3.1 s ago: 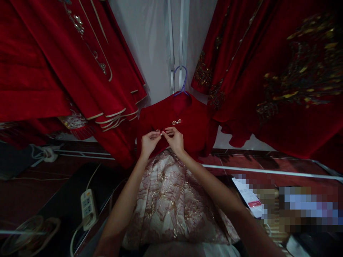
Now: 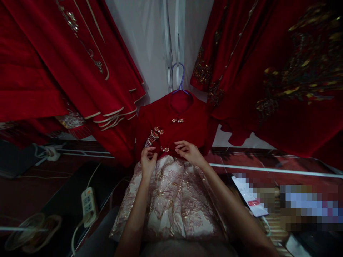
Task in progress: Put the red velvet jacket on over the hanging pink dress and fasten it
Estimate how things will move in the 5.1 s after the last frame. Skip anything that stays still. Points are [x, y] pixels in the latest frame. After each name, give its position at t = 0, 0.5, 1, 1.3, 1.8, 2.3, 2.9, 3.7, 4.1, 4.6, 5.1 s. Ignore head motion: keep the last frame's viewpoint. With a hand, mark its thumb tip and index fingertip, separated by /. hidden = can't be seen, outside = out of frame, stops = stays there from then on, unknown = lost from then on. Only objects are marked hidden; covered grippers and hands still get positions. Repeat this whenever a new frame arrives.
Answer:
red velvet jacket: [175, 133] [174, 132] [174, 132] [174, 132] [176, 132] [177, 133] [180, 133] [177, 112] [176, 109] [176, 113] [149, 132]
pink brocade dress: [173, 198] [173, 198] [173, 198] [173, 198] [173, 198] [173, 198] [173, 198] [173, 198] [173, 198] [173, 198] [177, 185]
left hand: [155, 153]/[155, 149] [163, 152]/[163, 150] [163, 152]/[162, 151] [170, 152]/[172, 154] [160, 133]/[160, 132] [172, 127]/[172, 126] [179, 122]/[181, 121] [155, 113]/[157, 97] [137, 100]/[141, 96] [143, 111]/[143, 114] [146, 104]/[150, 105]
right hand: [176, 150]/[175, 144] [168, 156]/[168, 147] [168, 158]/[167, 149] [169, 157]/[172, 150] [166, 159]/[168, 153] [169, 159]/[171, 153] [172, 158]/[174, 153] [174, 120]/[188, 115] [205, 112]/[211, 103] [213, 103]/[212, 111] [210, 109]/[210, 112]

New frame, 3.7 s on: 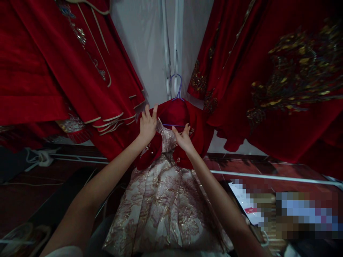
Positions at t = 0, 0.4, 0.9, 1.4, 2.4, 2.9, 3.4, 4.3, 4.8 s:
red velvet jacket: [174, 119] [174, 116] [174, 120] [147, 138] stops
pink brocade dress: [169, 196] [169, 196] [169, 196] [173, 188] [175, 195] stops
left hand: [154, 120]/[156, 105] [137, 107]/[141, 103] [142, 117]/[142, 120] [146, 111]/[149, 112] [186, 135]/[184, 136] [183, 147]/[182, 148] [183, 147]/[183, 147] [187, 147]/[187, 147] [148, 121]/[147, 122]
right hand: [172, 126]/[185, 122] [200, 119]/[207, 111] [208, 111]/[208, 118] [206, 117]/[206, 120] [211, 137]/[210, 141] [228, 131]/[227, 135] [222, 119]/[221, 122] [213, 114]/[213, 117] [208, 112]/[211, 114]

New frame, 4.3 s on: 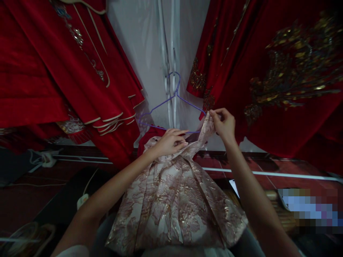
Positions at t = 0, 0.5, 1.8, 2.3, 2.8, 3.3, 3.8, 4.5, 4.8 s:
red velvet jacket: [147, 137] [147, 137] [147, 137] [142, 139] [137, 142] [132, 144] [152, 129] [150, 129] [149, 130]
pink brocade dress: [174, 193] [174, 191] [172, 189] [172, 182] [173, 183] [171, 184] [171, 183] [167, 186] [167, 186]
left hand: [187, 146]/[186, 146] [147, 120]/[147, 121] [141, 112]/[147, 117] unknown
right hand: [212, 112]/[212, 115] [207, 109]/[210, 112] [207, 109]/[210, 113] [206, 110]/[209, 113] [206, 109]/[209, 113] [206, 109]/[209, 113] [206, 110]/[209, 116] [177, 129]/[176, 133] [174, 130]/[176, 134]

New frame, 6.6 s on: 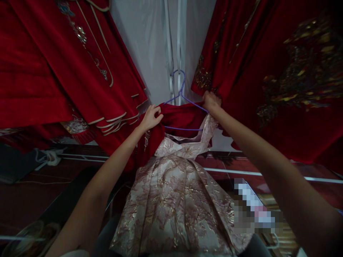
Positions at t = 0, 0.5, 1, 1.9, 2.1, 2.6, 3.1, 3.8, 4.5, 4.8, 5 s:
red velvet jacket: [174, 120] [182, 120] [182, 120] [180, 129] [179, 131] [179, 132] [179, 133] [180, 132] [179, 134] stops
left hand: [160, 115]/[159, 115] [163, 117]/[161, 118] [163, 117]/[161, 119] [174, 126]/[177, 126] [176, 131]/[175, 125] [178, 133]/[175, 131] [177, 135]/[179, 133] [179, 135]/[180, 135] [176, 141]/[179, 138] [177, 145]/[178, 147] [165, 142]/[162, 140]
right hand: [204, 106]/[203, 99] [237, 111]/[240, 101] [219, 112]/[219, 113] [182, 123]/[182, 128] [185, 126]/[182, 127] [182, 131]/[182, 128] [181, 132]/[180, 128] [181, 132]/[179, 125] [187, 144]/[187, 128] [184, 144]/[185, 128] [177, 144]/[175, 139]

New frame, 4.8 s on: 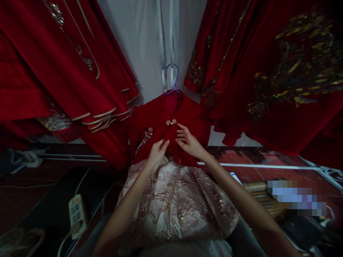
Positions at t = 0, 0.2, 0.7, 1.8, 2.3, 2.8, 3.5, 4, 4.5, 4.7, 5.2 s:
left hand: [170, 142]/[171, 143] [157, 138]/[155, 136] [147, 134]/[147, 134] [153, 134]/[152, 131] [153, 139]/[151, 135] [149, 148]/[150, 146] [159, 160]/[158, 149] [156, 155]/[152, 148] [157, 152]/[154, 149] [157, 153]/[155, 148] [158, 153]/[158, 150]
right hand: [177, 140]/[178, 124] [170, 140]/[168, 135] [161, 140]/[162, 135] [156, 132]/[157, 129] [162, 134]/[161, 133] [166, 154]/[168, 151] [170, 157]/[172, 153] [158, 148]/[160, 146] [159, 150]/[159, 149] stops

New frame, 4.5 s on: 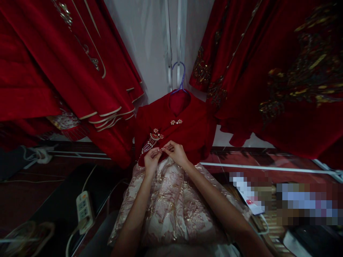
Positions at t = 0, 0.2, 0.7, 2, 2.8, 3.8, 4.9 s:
left hand: [162, 152]/[159, 148] [162, 152]/[160, 148] [163, 152]/[163, 150] [163, 151]/[160, 148] [165, 152]/[162, 150] [160, 134]/[161, 132] [179, 123]/[178, 122]
right hand: [164, 149]/[164, 148] [164, 149]/[164, 148] [166, 148]/[165, 148] [169, 157]/[167, 149] [170, 159]/[168, 149] [174, 156]/[172, 150] [168, 160]/[167, 152]

